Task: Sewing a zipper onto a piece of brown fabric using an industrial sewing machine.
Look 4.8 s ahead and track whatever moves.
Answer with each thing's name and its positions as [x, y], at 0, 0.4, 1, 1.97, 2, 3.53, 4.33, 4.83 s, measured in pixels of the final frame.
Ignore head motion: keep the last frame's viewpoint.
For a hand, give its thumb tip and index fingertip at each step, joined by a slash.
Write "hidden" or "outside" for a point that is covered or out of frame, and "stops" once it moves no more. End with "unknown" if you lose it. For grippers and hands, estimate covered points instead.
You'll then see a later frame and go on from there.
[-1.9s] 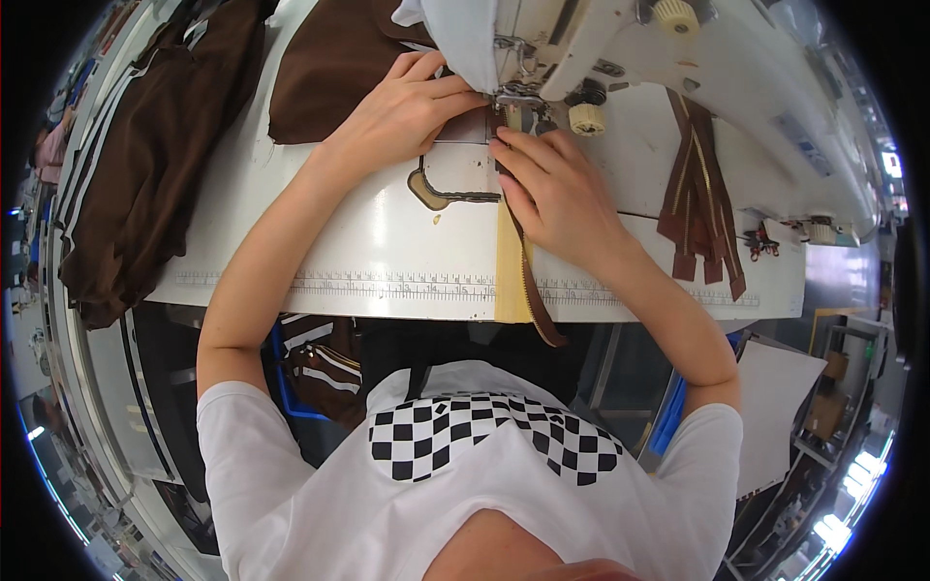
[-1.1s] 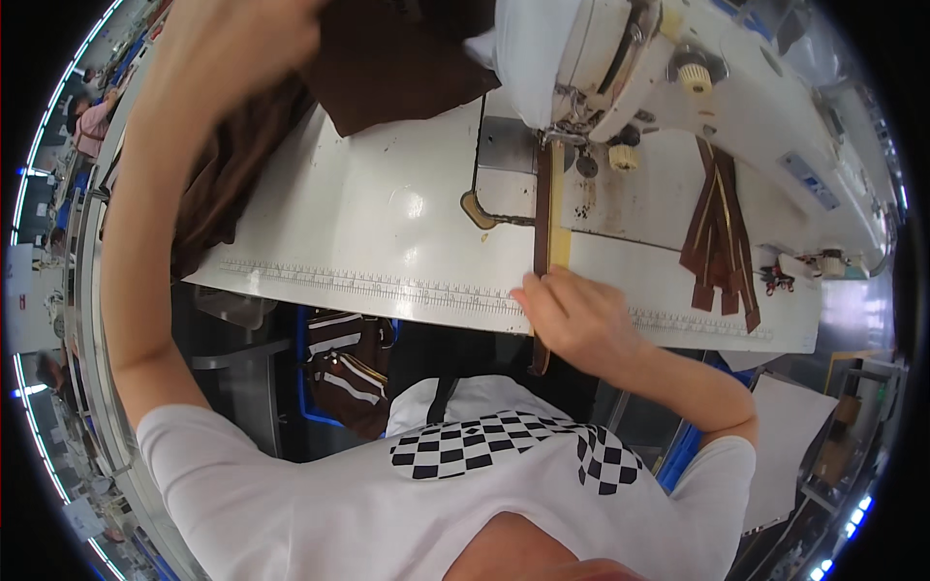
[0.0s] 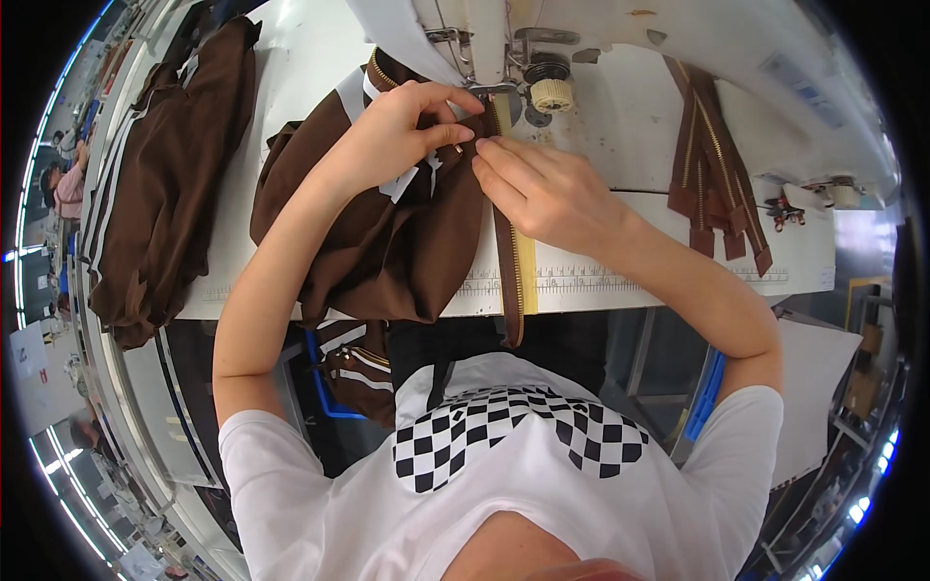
brown fabric piece with white stripes: [375, 225] [383, 232] [384, 233] [371, 201] [369, 202] [370, 190] [352, 211] [353, 179]
brown zipper with gold teeth: [504, 225] [499, 232] [499, 235] [504, 218] [501, 217] [507, 224] [501, 221] [494, 201]
left hand: [468, 135]/[470, 128] [464, 138]/[463, 125] [471, 138]/[461, 121] [447, 136]/[476, 111] [445, 136]/[474, 111] [342, 296]/[346, 219] [462, 357]/[472, 343] [461, 320]/[470, 305]
right hand: [503, 181]/[486, 166] [504, 196]/[500, 184] [509, 194]/[496, 178] [509, 157]/[499, 133] [531, 141]/[528, 121] [525, 327]/[505, 312] [535, 350]/[517, 334] [525, 320]/[511, 307]

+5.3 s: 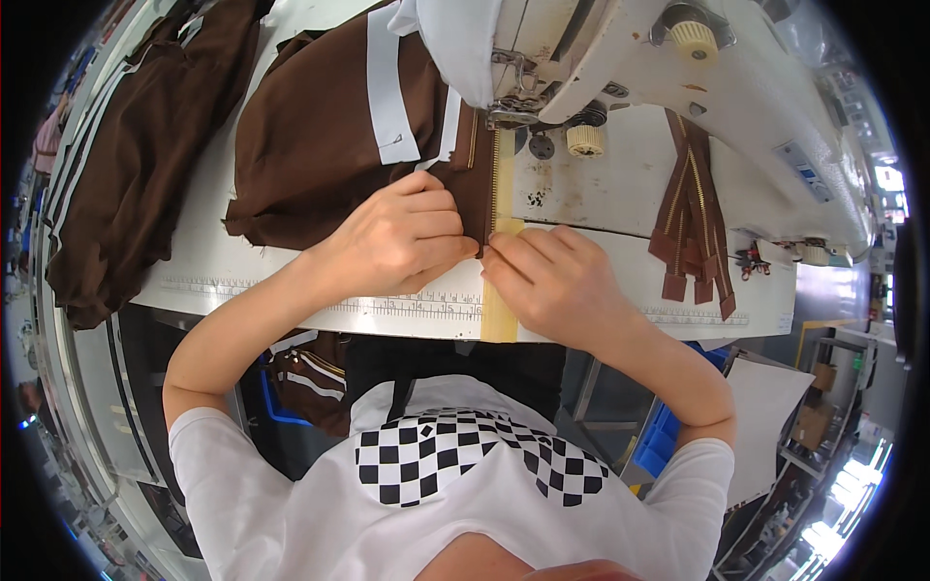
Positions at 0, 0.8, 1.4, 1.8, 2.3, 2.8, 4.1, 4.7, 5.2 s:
brown fabric piece with white stripes: [346, 131] [327, 80] [351, 133] [340, 136] [335, 110] [320, 95] [304, 164] [256, 345] hidden
brown zipper with gold teeth: [487, 182] [488, 135] [484, 187] [489, 175] [486, 152] [485, 140] [420, 147] [272, 327] hidden
left hand: [459, 254]/[464, 244] [467, 153]/[477, 145] [412, 119]/[413, 110] [459, 245]/[475, 234] [465, 197]/[475, 186] [460, 161]/[475, 150] [396, 225]/[400, 213] [228, 369]/[203, 363] [452, 398]/[468, 384]
right hand: [508, 275]/[504, 264] [519, 171]/[506, 156] [515, 274]/[496, 256] [520, 267]/[500, 250] [519, 221]/[507, 207] [542, 163]/[515, 156] [421, 218]/[419, 201] [468, 317]/[446, 313] [681, 205]/[690, 215]

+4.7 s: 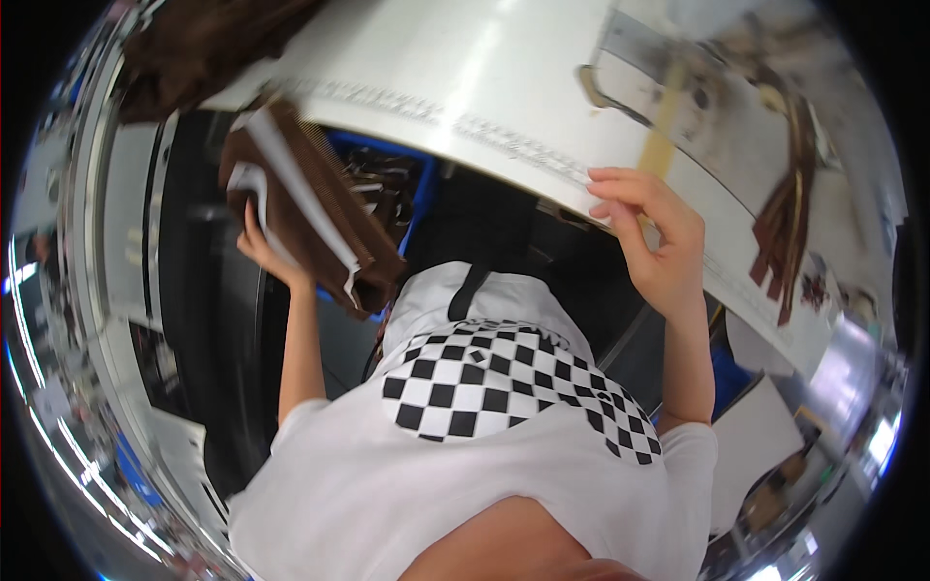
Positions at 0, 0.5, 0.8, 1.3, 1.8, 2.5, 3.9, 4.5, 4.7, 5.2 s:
brown fabric piece with white stripes: [308, 203] hidden hidden hidden hidden [353, 268] stops
brown fabric piece with white stripes: [203, 51] [203, 51] [203, 51] [203, 51] [203, 51] [203, 51] outside [443, 76] [467, 91] [449, 105]
brown zipper with gold teeth: hidden [785, 195] [715, 156] [707, 143] [677, 179] [535, 318] hidden [662, 187] [688, 213] [649, 264]
left hand: [277, 214]/[251, 200] [562, 281]/[574, 275] [753, 142]/[743, 146] [644, 183]/[677, 147] [706, 129]/[697, 117] [568, 241]/[595, 210] outside [451, 81]/[441, 51] [483, 70]/[451, 57] [592, 71]/[607, 45]
right hand: [609, 203]/[594, 190] [775, 204]/[779, 217] [762, 182]/[752, 192] [751, 108]/[753, 112] [703, 164]/[708, 137] [568, 232]/[548, 220] [396, 93]/[419, 68] [644, 163]/[653, 129] [681, 226]/[691, 184] [645, 279]/[649, 257]

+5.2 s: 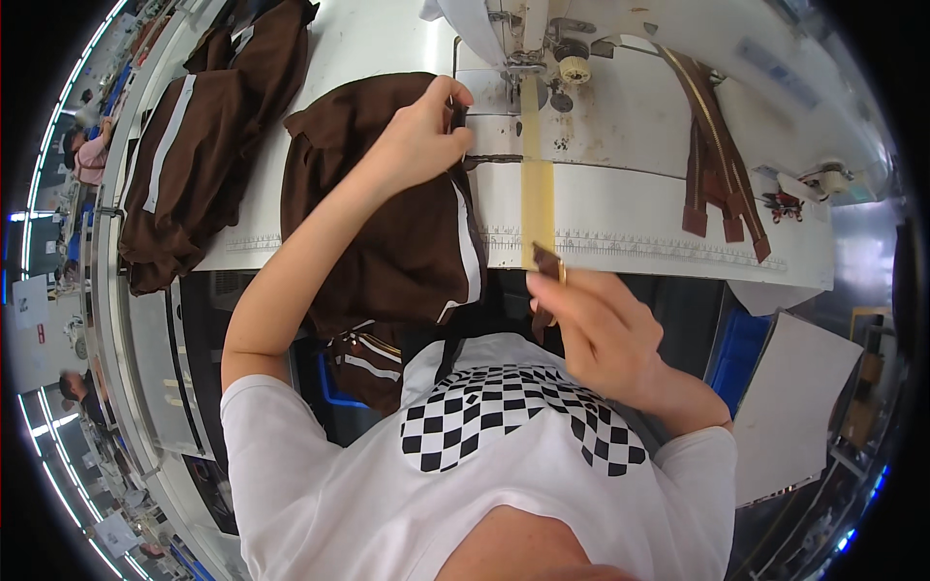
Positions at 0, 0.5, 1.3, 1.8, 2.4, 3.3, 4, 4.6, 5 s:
brown fabric piece with white stripes: [381, 211] [383, 208] [424, 208] [420, 213] [422, 202] [419, 178] [415, 187] [345, 101] [405, 158]
brown zipper with gold teeth: [546, 283] [535, 236] [533, 203] [530, 196] [527, 190] [525, 186] [523, 186] [520, 186] [534, 192]
left hand: [461, 135]/[467, 103] [463, 107]/[457, 85] [512, 110]/[514, 101] [506, 107]/[500, 99] [502, 92]/[496, 65] [469, 301]/[464, 281] [469, 285]/[497, 247] [312, 19]/[305, 19] [472, 297]/[494, 275]
right hand: [557, 296]/[533, 279] [540, 200]/[536, 174] [528, 114]/[528, 117] [537, 138]/[536, 120] [538, 134]/[525, 111] [559, 285]/[529, 252] [581, 92]/[551, 76] [543, 286]/[524, 270] [553, 286]/[548, 271]

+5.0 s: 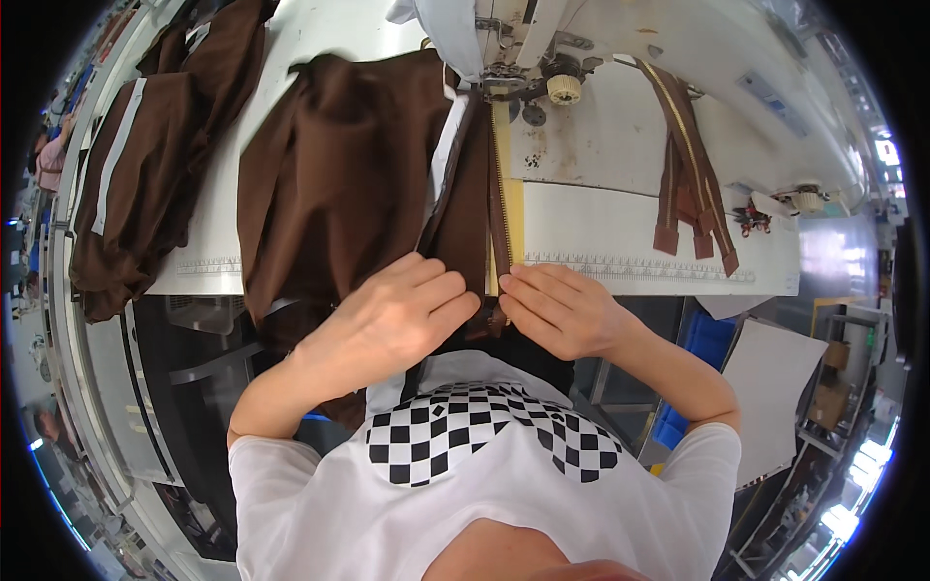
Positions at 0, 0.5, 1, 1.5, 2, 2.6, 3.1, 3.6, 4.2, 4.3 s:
brown fabric piece with white stripes: [363, 174] [374, 158] [360, 98] [351, 77] [350, 75] [331, 49] [339, 39] [354, 53] [332, 163] [334, 166]
brown zipper with gold teeth: [500, 211] [493, 203] [485, 198] [487, 205] [490, 206] [487, 199] [495, 217] [488, 216] [494, 225] [494, 225]
left hand: [437, 326]/[460, 304] [452, 277]/[467, 261] [457, 193]/[467, 179] [456, 144]/[469, 134] [444, 150]/[470, 134] [424, 98]/[446, 87] [429, 106]/[455, 92] outside [409, 266]/[410, 251] [416, 271]/[418, 252]
right hand: [519, 309]/[514, 295] [507, 282]/[499, 271] [506, 225]/[500, 215] [507, 200]/[498, 183] [505, 194]/[498, 182] [537, 134]/[518, 126] [493, 177]/[484, 141] [491, 182]/[485, 151] [461, 180]/[438, 153] [466, 179]/[443, 153]

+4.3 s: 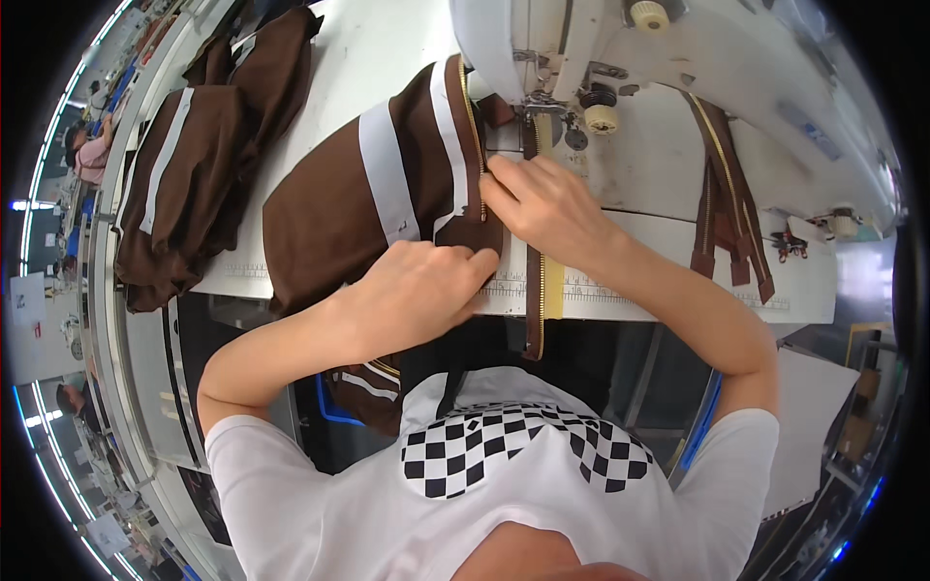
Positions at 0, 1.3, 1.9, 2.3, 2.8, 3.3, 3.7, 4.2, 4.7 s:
brown fabric piece with white stripes: [381, 186] [406, 214] [398, 206] [396, 193] [392, 162] [399, 198] [407, 206] [408, 166] [406, 117]
brown zipper with gold teeth: [535, 250] [528, 246] [530, 241] [529, 236] [530, 234] [529, 233] [536, 232] [532, 203] [529, 163]
left hand: [457, 290]/[460, 273] [491, 159]/[509, 151] [481, 173]/[515, 152] [491, 153]/[517, 138] [483, 227]/[488, 214] [464, 326]/[491, 299] [481, 351]/[498, 339] [492, 283]/[507, 269] [493, 203]/[513, 191]
right hand: [508, 203]/[486, 177] [536, 213]/[529, 187] [541, 208]/[528, 181] [542, 185]/[528, 160] [613, 197]/[595, 168] [544, 345]/[530, 325] [552, 356]/[540, 341] [548, 292]/[542, 278] [556, 221]/[549, 210]

